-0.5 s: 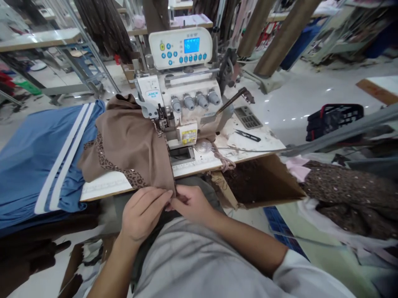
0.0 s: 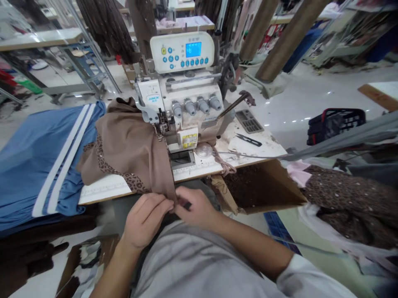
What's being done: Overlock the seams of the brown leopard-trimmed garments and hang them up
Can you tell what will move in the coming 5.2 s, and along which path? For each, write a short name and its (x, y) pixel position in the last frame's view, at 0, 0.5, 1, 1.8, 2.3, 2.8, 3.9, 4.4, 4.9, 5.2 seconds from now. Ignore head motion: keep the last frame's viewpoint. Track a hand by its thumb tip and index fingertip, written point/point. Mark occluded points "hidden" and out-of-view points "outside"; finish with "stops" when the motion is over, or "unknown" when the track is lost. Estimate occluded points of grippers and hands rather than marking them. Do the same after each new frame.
brown leopard-trimmed garment: (129, 151) (133, 147) (121, 125) (109, 143) (168, 192) (138, 202) (136, 171) (136, 177) (141, 175) (143, 173)
left hand: (165, 207)/(172, 203) (133, 186)/(136, 174) (139, 146)/(154, 134) (148, 182)/(158, 175) (159, 196)/(151, 179) (149, 206)/(150, 182) (128, 158)/(130, 160) (145, 143)/(144, 144) (148, 141)/(143, 148) (149, 137)/(144, 138)
right hand: (175, 203)/(173, 203) (167, 191)/(159, 192) (165, 153)/(157, 153) (155, 174)/(153, 169) unknown

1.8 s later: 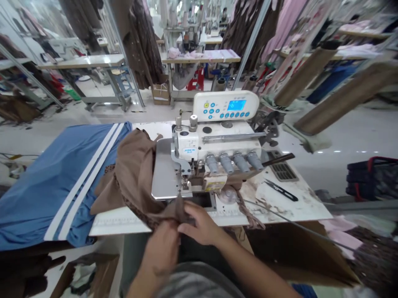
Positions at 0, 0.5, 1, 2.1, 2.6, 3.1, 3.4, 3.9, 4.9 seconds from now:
brown leopard-trimmed garment: (134, 178) (190, 261) (157, 274) (155, 216) (156, 226) (161, 226) (163, 221) (159, 215) (153, 222)
left hand: (166, 231)/(178, 223) (180, 266)/(172, 234) (165, 269)/(170, 237) (150, 202)/(152, 203) (170, 188)/(170, 189) (174, 185)/(167, 192) (174, 178)/(168, 177) (148, 189)/(142, 175) (124, 254)/(121, 236)

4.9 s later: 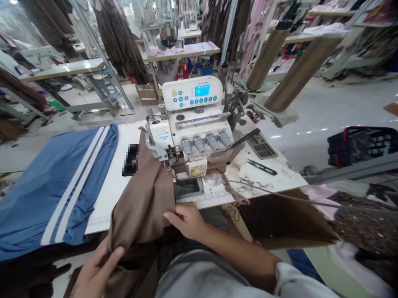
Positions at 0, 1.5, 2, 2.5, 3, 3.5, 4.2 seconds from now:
brown leopard-trimmed garment: (144, 211) (132, 220) (111, 213) (103, 204) (99, 203) (103, 205) (112, 196)
right hand: (166, 213)/(184, 221) (165, 216)/(184, 222) (165, 191)/(176, 201) (175, 212)/(173, 210) (170, 194)/(174, 200) (171, 194)/(183, 208) (169, 207)/(183, 219)

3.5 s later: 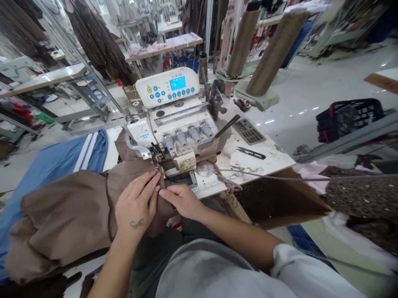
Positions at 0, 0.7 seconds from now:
brown leopard-trimmed garment: (90, 211) (100, 202)
left hand: (157, 188)/(161, 174) (146, 175)/(148, 163)
right hand: (161, 192)/(175, 203) (161, 204)/(176, 213)

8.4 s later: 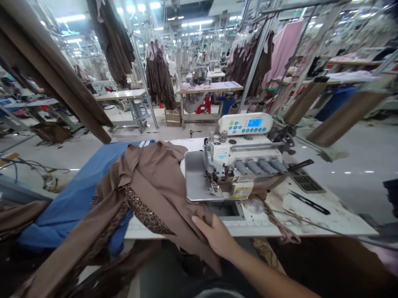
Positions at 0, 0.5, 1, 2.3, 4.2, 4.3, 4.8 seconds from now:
brown leopard-trimmed garment: (143, 199) (141, 267) (184, 204) (179, 211) (177, 218) (175, 217) (174, 220)
right hand: (192, 220)/(188, 213) (173, 250)/(160, 262) (225, 221)/(216, 206) (253, 211)/(218, 220) (194, 252)/(192, 255) (197, 252)/(195, 256) (194, 270)/(194, 265)

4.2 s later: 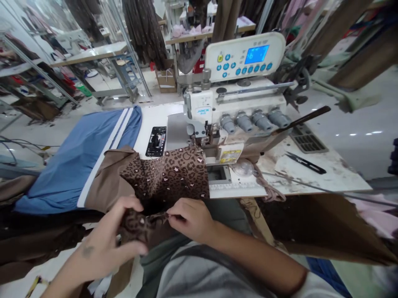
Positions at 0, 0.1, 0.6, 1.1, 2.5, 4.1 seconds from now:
brown leopard-trimmed garment: (152, 184) (150, 183) (149, 186) (147, 185) (154, 183) (166, 171)
right hand: (170, 213)/(167, 216) (173, 212)/(170, 216) (166, 229)/(167, 225) (165, 228)/(170, 228) (200, 196)/(204, 200) (203, 184)/(203, 193)

